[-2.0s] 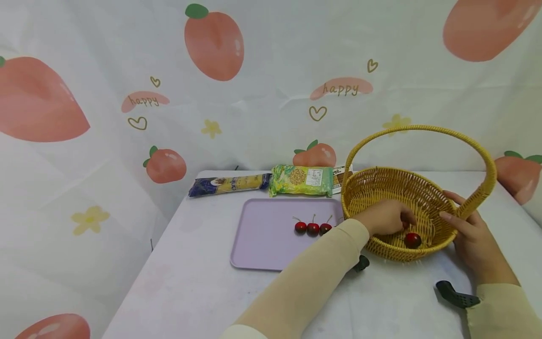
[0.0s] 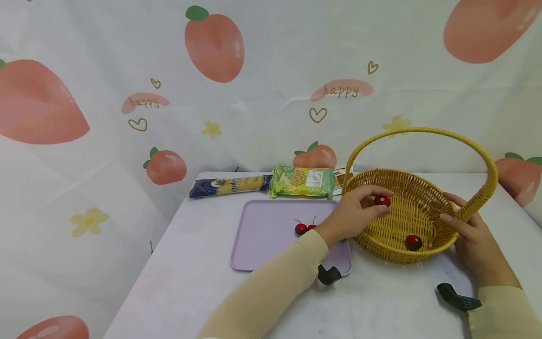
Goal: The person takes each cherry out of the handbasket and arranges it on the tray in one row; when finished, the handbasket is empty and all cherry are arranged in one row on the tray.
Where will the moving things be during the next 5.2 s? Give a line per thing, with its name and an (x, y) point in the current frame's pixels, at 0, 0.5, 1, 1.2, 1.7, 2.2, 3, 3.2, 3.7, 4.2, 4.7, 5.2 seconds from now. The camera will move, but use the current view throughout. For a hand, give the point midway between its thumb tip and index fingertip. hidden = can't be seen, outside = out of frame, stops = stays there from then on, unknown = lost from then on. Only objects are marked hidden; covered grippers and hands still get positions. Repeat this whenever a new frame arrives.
red cherry: (383, 202) (343, 210) (311, 214) (297, 215) (280, 221) (283, 228) (288, 228) stops
left hand: (390, 203) (348, 211) (314, 215) (299, 216) (280, 222) (284, 230) (289, 229) (290, 229) (290, 229) (284, 212) (314, 209) (367, 198)

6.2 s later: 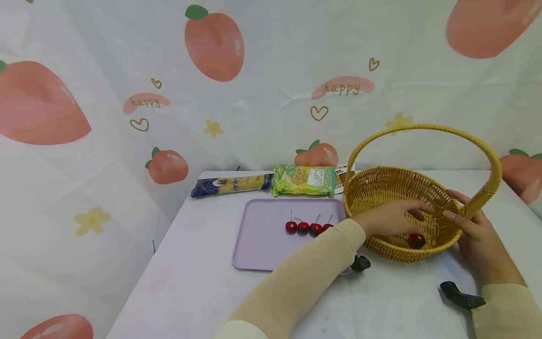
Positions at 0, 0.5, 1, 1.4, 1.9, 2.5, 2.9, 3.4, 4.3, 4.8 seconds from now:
red cherry: (416, 241) (419, 244) (418, 232) (412, 199) (370, 205) (319, 212) (285, 212) (274, 220) (279, 227) (280, 227)
left hand: (431, 224) (425, 248) (426, 236) (425, 204) (381, 195) (326, 213) (290, 213) (275, 221) (281, 229) (281, 229)

